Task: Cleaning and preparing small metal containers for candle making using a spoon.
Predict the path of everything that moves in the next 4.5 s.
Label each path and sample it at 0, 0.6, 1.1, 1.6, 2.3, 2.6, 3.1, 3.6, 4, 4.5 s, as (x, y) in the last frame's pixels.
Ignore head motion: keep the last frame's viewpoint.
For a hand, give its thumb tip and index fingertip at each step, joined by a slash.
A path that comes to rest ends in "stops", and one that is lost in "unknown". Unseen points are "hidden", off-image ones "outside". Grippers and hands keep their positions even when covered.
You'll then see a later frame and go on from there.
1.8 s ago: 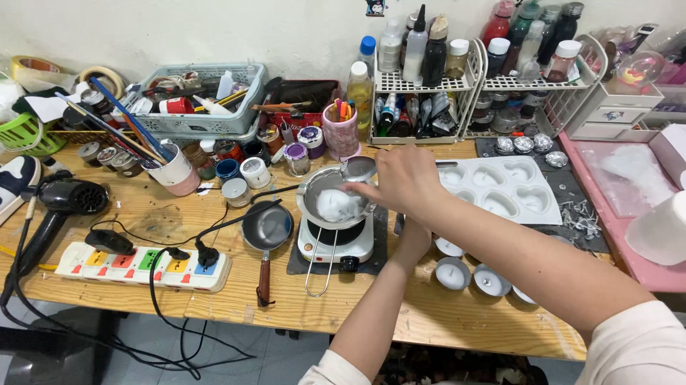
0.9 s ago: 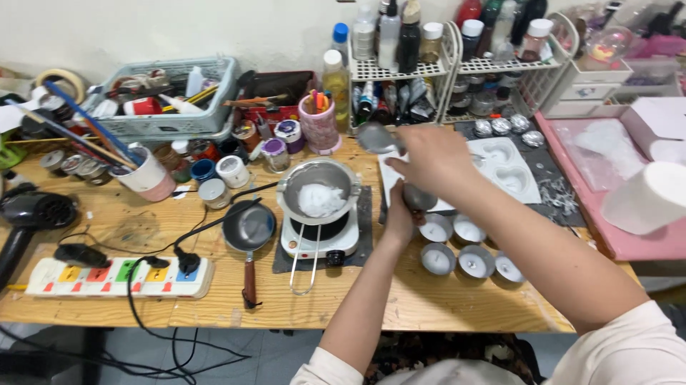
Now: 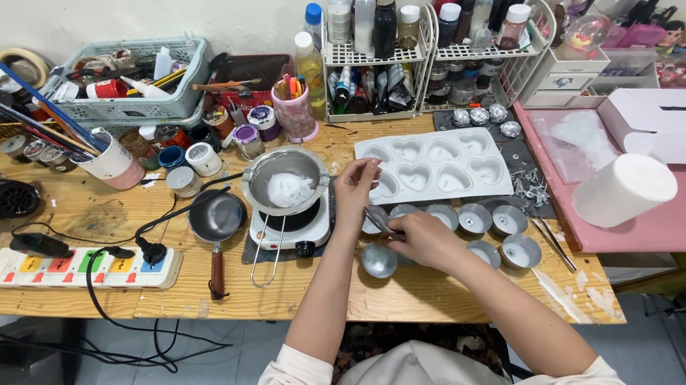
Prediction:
metal spoon: (381, 224) (380, 213) (407, 198) (469, 151) (464, 147) (456, 150) (422, 158) (399, 169) (387, 165) (379, 173)
small metal cup with wax residue: (372, 221) (372, 221) (386, 183) (378, 170) (381, 173) (381, 172) (380, 171) (380, 170) (381, 174) (374, 177)
left hand: (371, 164)/(379, 162) (341, 164)/(365, 162) (369, 160)/(396, 166) (362, 159)/(373, 147) (366, 165)/(378, 149) (365, 165)/(377, 149) (362, 162)/(374, 149) (354, 157)/(377, 156) (359, 159)/(377, 158) (355, 161)/(372, 171)
right hand: (388, 246)/(386, 239) (391, 231)/(388, 228) (414, 204)/(408, 194) (493, 163)/(439, 176) (481, 154)/(442, 178) (478, 153)/(433, 179) (422, 168)/(418, 177) (412, 170)/(412, 167) (414, 169)/(412, 161) (410, 182)/(402, 164)

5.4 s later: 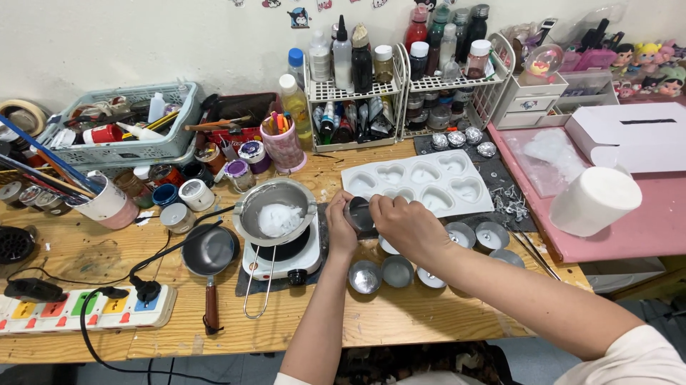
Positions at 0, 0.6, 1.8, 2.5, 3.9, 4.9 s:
metal spoon: (363, 214) (370, 216) (358, 208) (371, 215) (390, 202) (392, 201)
small metal cup with wax residue: (359, 215) (365, 220) (355, 210) (367, 220) (370, 218) (377, 215)
left hand: (340, 199)/(354, 209) (348, 201)/(364, 211) (341, 208)/(347, 198) (354, 210)/(361, 209) (352, 204)/(370, 207) (360, 202)/(377, 208)
right hand: (395, 214)/(389, 205) (397, 213)/(392, 212) (388, 212)/(387, 202) (396, 212)/(391, 208) (401, 201)/(409, 201) (387, 221)/(426, 200)

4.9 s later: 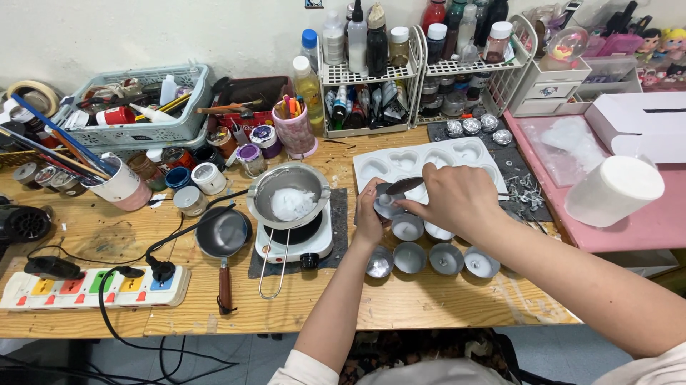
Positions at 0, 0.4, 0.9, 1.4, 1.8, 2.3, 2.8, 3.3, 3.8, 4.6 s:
metal spoon: (405, 186) (419, 184) (441, 175) (444, 180) (439, 191) (415, 188) (420, 193) (421, 192) (420, 194) (380, 199)
small metal cup with wax residue: (388, 201) (390, 200) (388, 200) (394, 197) (390, 189) (393, 191) (386, 185) (391, 192) (393, 194) (378, 203)
left hand: (371, 187)/(388, 194) (373, 187)/(389, 194) (378, 189)/(385, 191) (405, 211)/(400, 175) (388, 191)/(390, 167) (404, 200)/(398, 170) (392, 188)/(385, 164) (402, 195)/(393, 174) (379, 186)/(395, 174) (356, 185)/(382, 189)
right hand: (399, 206)/(440, 186) (399, 203)/(452, 191) (423, 190)/(464, 192) (448, 190)/(461, 194) (451, 201)/(457, 193) (433, 201)/(414, 177) (444, 201)/(431, 185) (441, 197)/(434, 186) (437, 197)/(438, 191) (409, 202)/(406, 194)

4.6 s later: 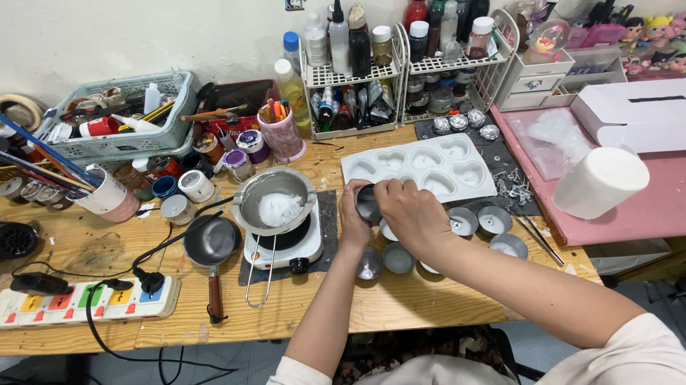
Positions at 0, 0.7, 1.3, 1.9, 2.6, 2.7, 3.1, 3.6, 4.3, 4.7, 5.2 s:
metal spoon: (369, 200) (374, 208) (381, 213) (383, 221) (392, 168) (388, 168) (364, 190) (367, 194) (373, 185) (365, 186) (372, 189)
small metal cup with wax residue: (368, 203) (373, 211) (383, 218) (386, 224) (378, 176) (375, 176) (361, 194) (368, 197) (371, 189) (363, 189) (370, 192)
left hand: (345, 187)/(372, 189) (365, 190)/(380, 204) (370, 195)/(384, 204) (378, 194)/(391, 217) (380, 188)/(367, 166) (367, 184)/(368, 166) (334, 185)/(360, 178) (353, 180)/(365, 208) (351, 178)/(383, 190) (338, 187)/(357, 177) (351, 176)/(372, 205)
right hand: (398, 202)/(395, 194) (402, 203)/(401, 200) (403, 202)/(402, 197) (397, 205)/(399, 198) (398, 171)/(411, 175) (396, 174)/(410, 176) (393, 193)/(389, 188) (398, 190)/(393, 187) (402, 188)/(399, 183) (397, 191)/(393, 186) (401, 193)/(398, 189)

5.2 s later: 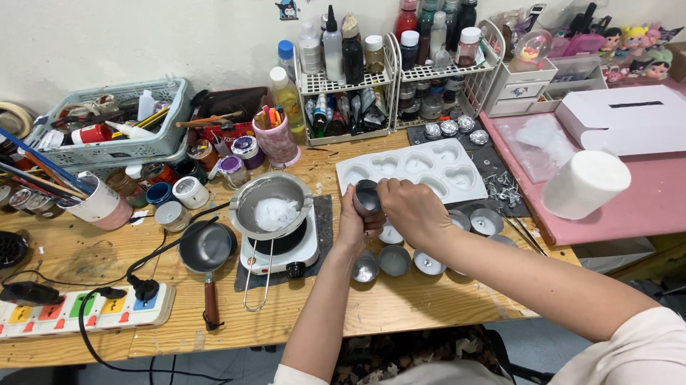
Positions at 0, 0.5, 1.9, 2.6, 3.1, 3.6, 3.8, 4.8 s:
metal spoon: (369, 196) (363, 192) (383, 189) (374, 207) (375, 206) (375, 205) (377, 206) (381, 210)
small metal cup with wax residue: (367, 199) (357, 199) (367, 204) (373, 211) (374, 211) (375, 212) (375, 214) (380, 218)
left hand: (348, 183)/(369, 212) (355, 191)/(356, 189) (347, 194)/(377, 193) (351, 191)/(381, 201) (356, 191)/(373, 215) (357, 190)/(379, 206) (363, 187)/(372, 220) (370, 192)/(367, 227)
right hand: (398, 199)/(395, 196) (391, 200)/(390, 197) (398, 185)/(410, 188) (408, 209)/(401, 199) (400, 204)/(397, 201) (409, 213)/(400, 208) (409, 216)/(402, 210) (414, 214)/(408, 205)

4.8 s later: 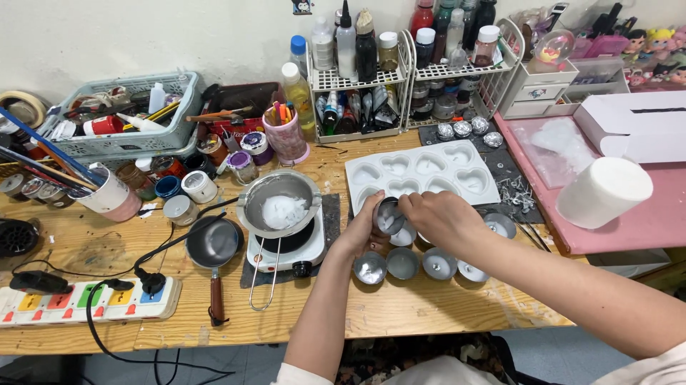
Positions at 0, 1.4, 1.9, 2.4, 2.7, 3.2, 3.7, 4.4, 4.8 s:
metal spoon: (390, 210) (312, 183) (315, 175) (413, 169) (445, 173) (460, 173) (454, 174) (448, 176) (446, 177)
small metal cup with wax residue: (389, 217) hidden hidden (390, 195) (412, 201) (431, 200) (427, 201) (424, 206) (422, 207)
left hand: (379, 191)/(375, 226) (376, 195)/(383, 196) (379, 193)/(392, 203) (370, 187)/(390, 186) (388, 199)/(397, 191) (390, 262)/(381, 258) (386, 255)/(381, 256) (389, 258)/(381, 257) (328, 197)/(318, 198)
right hand: (424, 215)/(417, 205) (305, 184)/(341, 190) (301, 202)/(349, 179) (399, 197)/(408, 195) (423, 198)/(426, 201) (440, 191)/(447, 193) (435, 191)/(443, 193) (431, 195)/(439, 196) (430, 197)/(436, 198)

